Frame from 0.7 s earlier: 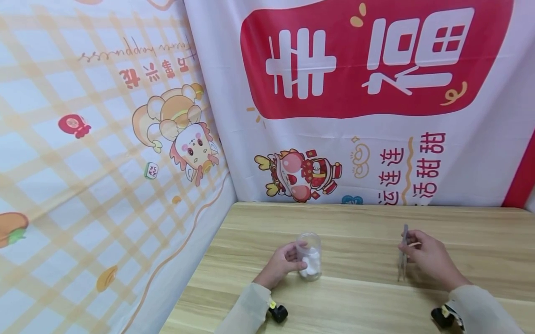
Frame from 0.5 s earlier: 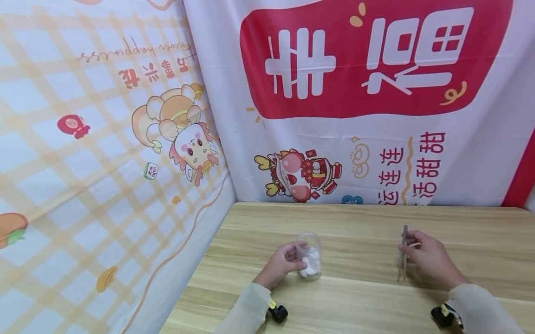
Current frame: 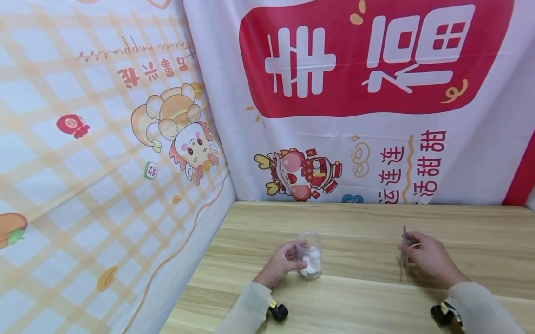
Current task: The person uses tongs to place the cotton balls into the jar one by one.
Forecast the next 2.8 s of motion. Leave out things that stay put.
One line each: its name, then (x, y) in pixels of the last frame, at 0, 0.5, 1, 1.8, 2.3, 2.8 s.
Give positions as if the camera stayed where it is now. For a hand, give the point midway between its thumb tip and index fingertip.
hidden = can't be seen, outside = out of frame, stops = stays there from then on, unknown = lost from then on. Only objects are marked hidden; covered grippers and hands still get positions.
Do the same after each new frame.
metal tweezer tongs: (404, 253) (404, 254) (406, 255) (412, 265) (409, 263) hidden
right hand: (395, 240) (398, 245) (401, 245) (400, 251) (397, 253) unknown

